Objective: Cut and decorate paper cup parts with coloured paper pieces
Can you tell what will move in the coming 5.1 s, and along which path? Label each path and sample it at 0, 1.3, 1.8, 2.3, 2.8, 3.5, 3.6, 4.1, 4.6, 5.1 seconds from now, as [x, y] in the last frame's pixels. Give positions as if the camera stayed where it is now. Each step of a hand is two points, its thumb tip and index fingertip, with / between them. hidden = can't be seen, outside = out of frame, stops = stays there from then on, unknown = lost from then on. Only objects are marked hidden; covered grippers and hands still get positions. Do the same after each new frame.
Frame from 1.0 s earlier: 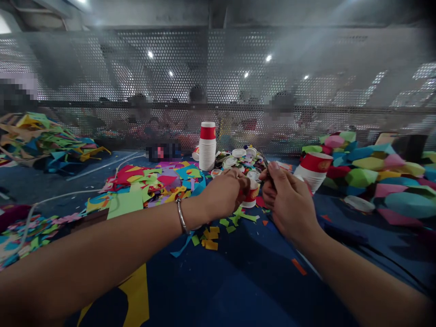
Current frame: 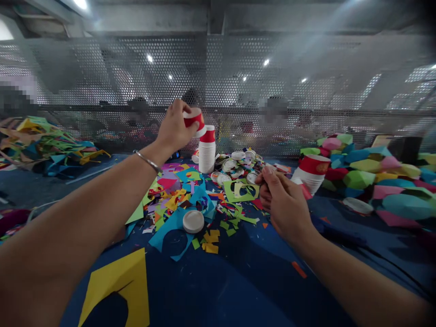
red and white bottomless paper cup: [195, 122] [317, 143] [319, 142] [316, 162] stops
red and white bottomless paper cup: [304, 190] [304, 190] [304, 190] [304, 190] [304, 190] [304, 190] [304, 190] [281, 190] [232, 190] [207, 220]
small metal snips: [263, 166] [299, 155] [300, 154] [306, 153] [294, 164] [301, 176] [297, 176] [284, 173] [266, 169] [235, 191]
left hand: [196, 126]/[192, 116] [309, 141]/[306, 138] [316, 142]/[313, 136] unknown
right hand: [263, 166]/[259, 183] [304, 156]/[288, 175] [305, 155]/[291, 175] [318, 149]/[296, 171] [279, 169]/[294, 172] [300, 183]/[303, 180] [299, 183]/[301, 178] unknown

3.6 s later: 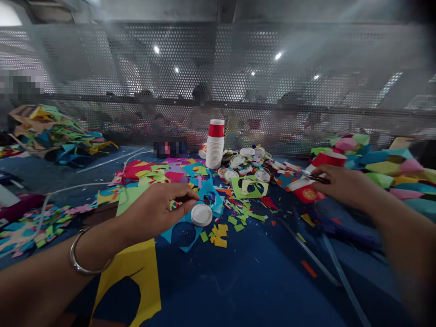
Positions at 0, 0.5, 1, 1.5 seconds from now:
red and white bottomless paper cup: [305, 191] [288, 188] [258, 184] [229, 214]
small metal snips: [308, 174] [297, 171] [280, 166] [248, 187]
left hand: [195, 203]/[200, 203] [196, 208]/[203, 210] [206, 209]/[212, 188] [224, 234]/[223, 190]

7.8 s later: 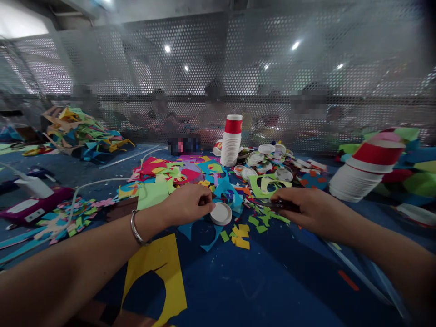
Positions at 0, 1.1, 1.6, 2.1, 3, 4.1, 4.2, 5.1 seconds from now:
white paper cup base: [221, 213] [240, 206] [246, 211] [238, 207] [241, 213] [231, 198] stops
small metal snips: hidden [260, 193] [254, 194] [259, 193] [256, 203] [252, 206] [252, 205] [250, 208]
left hand: [213, 206]/[208, 209] [232, 204]/[233, 202] [250, 231]/[245, 201] [240, 223]/[242, 194] [250, 229]/[245, 202] [240, 213]/[234, 186] stops

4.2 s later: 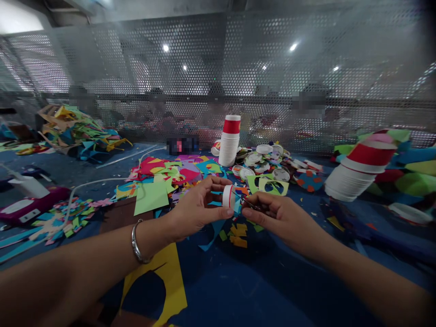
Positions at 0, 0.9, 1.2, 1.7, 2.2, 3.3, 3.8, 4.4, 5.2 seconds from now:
right hand: [240, 210]/[239, 213] [241, 215]/[239, 218] [240, 214]/[239, 219] [241, 215]/[240, 219] [242, 211]/[240, 219] [242, 212]/[246, 222] [242, 214]/[248, 224] stops

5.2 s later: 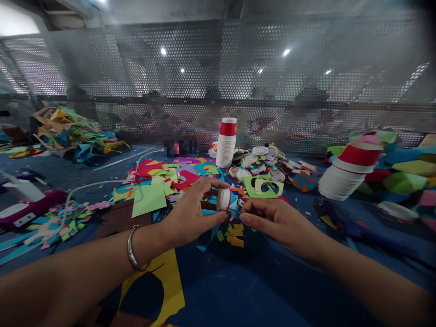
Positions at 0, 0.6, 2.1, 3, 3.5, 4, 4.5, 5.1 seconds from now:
white paper cup base: [224, 199] [223, 198] [225, 207] [229, 240] [227, 215] stops
left hand: [229, 216]/[229, 191] [227, 213]/[228, 188] [227, 207]/[232, 203] [238, 242]/[228, 246] [231, 215]/[227, 221] [234, 222]/[229, 227] [237, 222]/[230, 229] [237, 217]/[226, 208]
right hand: [239, 215]/[244, 225] [241, 209]/[247, 222] [239, 211]/[248, 219] [238, 226]/[245, 231] [244, 210]/[243, 220] [239, 221]/[247, 226] [240, 220]/[251, 232] [238, 211]/[246, 219]

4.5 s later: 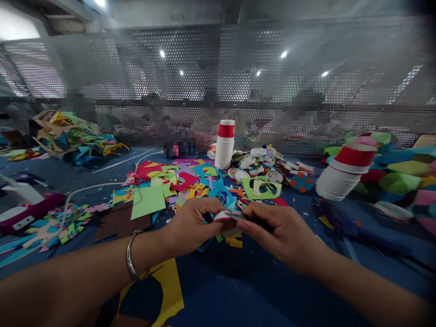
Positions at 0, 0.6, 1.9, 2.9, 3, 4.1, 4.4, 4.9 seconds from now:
white paper cup base: [225, 220] [225, 219] [236, 240] [228, 211] [227, 210] [223, 199] [222, 199] [225, 202]
small metal snips: [240, 214] [244, 210] [250, 214] [249, 202] [249, 202] [245, 205] [245, 209] [243, 215]
left hand: [235, 223]/[228, 230] [235, 219]/[225, 210] [229, 236]/[238, 219] [229, 231]/[234, 199] [229, 229]/[233, 197] [229, 214]/[226, 190] [229, 219]/[226, 188] [229, 217]/[230, 192]
right hand: [238, 221]/[249, 233] [236, 212]/[244, 220] [241, 226]/[241, 225] [248, 202]/[246, 211] [249, 201]/[245, 210] [242, 208]/[244, 222] [240, 213]/[242, 223] [237, 219]/[240, 230]

